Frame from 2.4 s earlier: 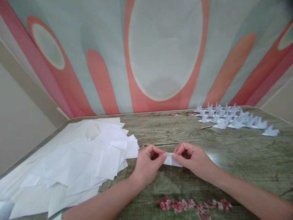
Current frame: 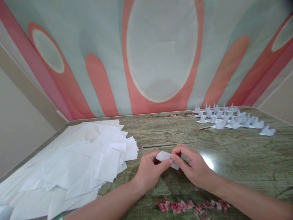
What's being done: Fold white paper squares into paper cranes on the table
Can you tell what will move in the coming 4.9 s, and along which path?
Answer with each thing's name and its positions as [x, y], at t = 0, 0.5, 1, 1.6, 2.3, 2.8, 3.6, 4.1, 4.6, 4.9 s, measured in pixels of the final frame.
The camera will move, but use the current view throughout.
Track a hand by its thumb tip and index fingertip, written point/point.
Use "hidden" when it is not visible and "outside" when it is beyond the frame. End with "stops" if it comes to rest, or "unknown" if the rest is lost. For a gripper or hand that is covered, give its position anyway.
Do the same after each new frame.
small folded white paper: [168, 159] [168, 158] [170, 156] [170, 155] [168, 157] [167, 154] [174, 142] [174, 140] [174, 142] [174, 144]
left hand: [173, 160]/[168, 165] [174, 160]/[171, 165] [171, 157]/[170, 165] [165, 153]/[166, 166] [171, 159]/[172, 165] [171, 158]/[171, 168] [177, 149]/[178, 155] [180, 151]/[180, 158] [173, 145]/[175, 151] [174, 145]/[174, 152]
right hand: [174, 156]/[175, 162] [173, 155]/[174, 159] [174, 153]/[174, 157] [173, 151]/[174, 155] [174, 153]/[174, 158] [173, 152]/[173, 156] [179, 140]/[177, 143] [179, 140]/[178, 143] [179, 141]/[178, 144] [177, 142]/[177, 145]

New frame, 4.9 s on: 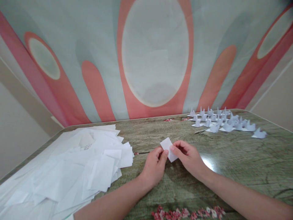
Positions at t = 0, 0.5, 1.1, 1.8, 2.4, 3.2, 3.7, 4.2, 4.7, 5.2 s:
left hand: [169, 151]/[169, 158] [171, 152]/[171, 162] [166, 149]/[166, 157] [164, 147]/[165, 154] [168, 151]/[167, 149] [165, 148]/[162, 145] [165, 149]/[160, 146] [164, 148]/[161, 146] [173, 155]/[164, 146] [174, 157]/[165, 144]
right hand: [172, 148]/[172, 151] [174, 145]/[175, 149] [174, 148]/[176, 153] [172, 150]/[176, 156] [172, 149]/[173, 154] [172, 149]/[173, 154] [175, 144]/[175, 152] [174, 146]/[172, 153] [172, 151]/[171, 154] [172, 155]/[172, 157]

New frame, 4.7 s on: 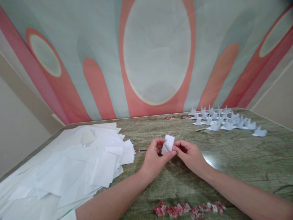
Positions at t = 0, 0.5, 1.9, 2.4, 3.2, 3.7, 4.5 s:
left hand: [174, 152]/[166, 143] [175, 154]/[166, 141] [165, 146]/[158, 134] [166, 147]/[160, 135] [161, 140]/[164, 138] [170, 147]/[166, 141] [171, 150]/[165, 141]
right hand: [173, 148]/[172, 151] [173, 152]/[173, 154] [178, 145]/[169, 147] [176, 148]/[168, 146] [175, 147]/[172, 148] [173, 147]/[178, 149] [174, 146]/[175, 150]

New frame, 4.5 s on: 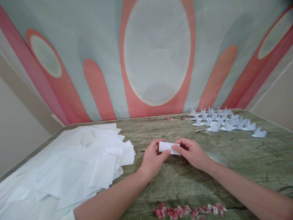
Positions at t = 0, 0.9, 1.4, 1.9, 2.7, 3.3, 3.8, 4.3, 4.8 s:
left hand: [172, 151]/[165, 142] [165, 147]/[163, 140] [166, 147]/[163, 139] [166, 147]/[166, 141] [171, 152]/[170, 142] [171, 152]/[170, 149] [170, 151]/[167, 149] [169, 151]/[169, 151] [168, 151]/[168, 153]
right hand: [174, 147]/[175, 151] [173, 147]/[172, 141] [173, 149]/[172, 152] [173, 150]/[170, 153] [173, 150]/[173, 155] [176, 151]/[173, 149] [175, 151]/[172, 150] [176, 150]/[172, 150] [175, 148]/[173, 148]

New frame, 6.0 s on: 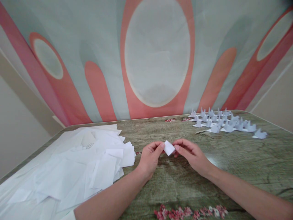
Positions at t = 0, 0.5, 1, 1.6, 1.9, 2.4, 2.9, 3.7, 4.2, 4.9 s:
small folded white paper: [169, 148] [169, 148] [170, 150] [170, 152] [169, 152] [167, 150] [167, 152] [171, 151] [171, 151] [172, 159]
left hand: [165, 145]/[167, 146] [165, 144]/[167, 144] [165, 145]/[165, 146] [170, 148]/[168, 147] [175, 157]/[168, 144] [166, 152]/[167, 143] [168, 151]/[169, 148] [172, 154]/[170, 149] [169, 161]/[174, 146] [172, 160]/[175, 156]
right hand: [176, 147]/[173, 147] [176, 146]/[172, 146] [175, 148]/[173, 150] [173, 151]/[171, 150] [174, 150]/[172, 149] [175, 147]/[174, 148] [173, 151]/[172, 148] [175, 148]/[174, 145] [178, 150]/[177, 146] [181, 159]/[178, 157]

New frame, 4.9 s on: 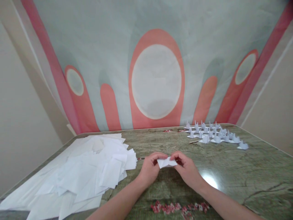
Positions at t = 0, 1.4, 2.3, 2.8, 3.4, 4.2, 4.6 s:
left hand: [166, 163]/[168, 159] [169, 169]/[167, 165] [169, 166]/[168, 161] [168, 165]/[168, 164] [166, 162]/[165, 162] stops

